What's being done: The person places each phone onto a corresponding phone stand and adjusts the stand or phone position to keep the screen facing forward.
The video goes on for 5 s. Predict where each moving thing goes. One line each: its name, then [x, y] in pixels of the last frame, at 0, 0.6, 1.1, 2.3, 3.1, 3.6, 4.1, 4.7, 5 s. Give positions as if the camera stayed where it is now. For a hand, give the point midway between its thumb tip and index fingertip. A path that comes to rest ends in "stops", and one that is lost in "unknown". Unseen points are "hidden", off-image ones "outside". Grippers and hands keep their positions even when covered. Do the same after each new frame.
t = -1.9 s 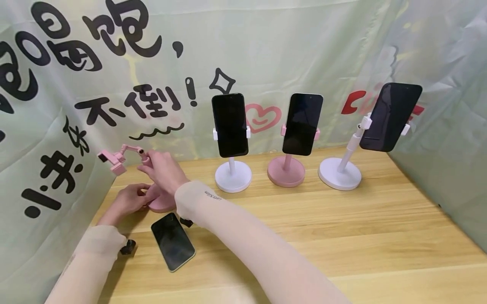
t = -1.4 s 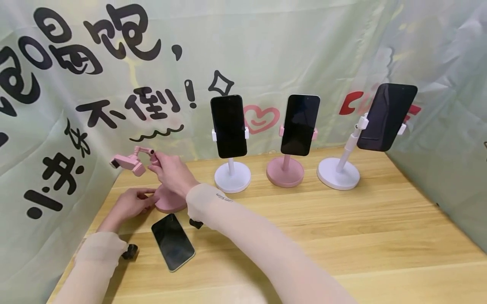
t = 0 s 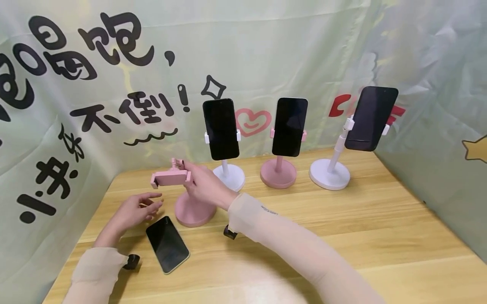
pink phone stand: [188, 193] [211, 200] [234, 202] [265, 201] stops
black phone with pale green edge: [168, 244] [168, 244] [168, 244] [168, 244] [168, 244] [168, 244] [168, 244] [171, 244] [182, 244]
left hand: [165, 200] [165, 202] [167, 203] [174, 207] [173, 207] [160, 206] [149, 223] [159, 235] [169, 239]
right hand: [184, 171] [206, 177] [232, 178] [263, 184] [267, 184] [268, 220] [230, 236] [210, 234] [209, 233]

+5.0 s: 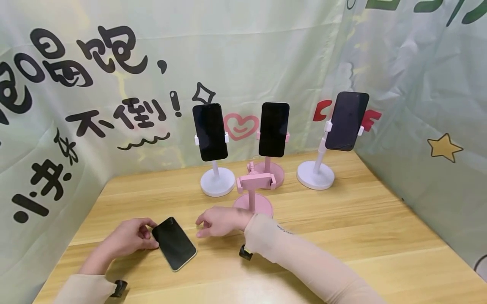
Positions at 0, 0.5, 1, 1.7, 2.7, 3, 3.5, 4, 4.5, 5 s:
black phone with pale green edge: [174, 243] [192, 241] [200, 239] [209, 238] [216, 233] [213, 220] [206, 212] [199, 206] [218, 181] [241, 158]
left hand: [160, 238] [175, 240] [183, 244] [193, 245] [196, 240] [190, 231] [190, 230] [197, 219] [215, 214] [231, 204]
right hand: [199, 232] [202, 239] [204, 241] [211, 241] [212, 228] [213, 218] [208, 212] [203, 210] [221, 182] [244, 156]

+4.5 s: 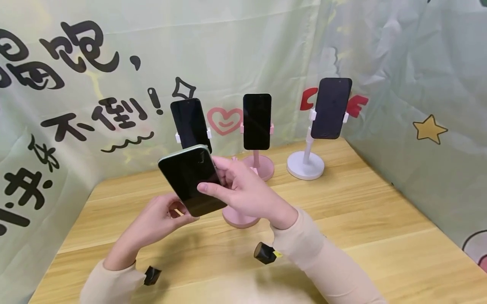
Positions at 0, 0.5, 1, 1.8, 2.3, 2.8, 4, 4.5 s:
black phone with pale green edge: [194, 181] [217, 156] [241, 144] [249, 150] [250, 151] [251, 155] [239, 161] hidden
left hand: [200, 213] [215, 202] [225, 193] [233, 189] stops
right hand: [198, 182] [221, 154] [242, 138] [253, 144] [254, 148] [254, 152] [253, 146] unknown

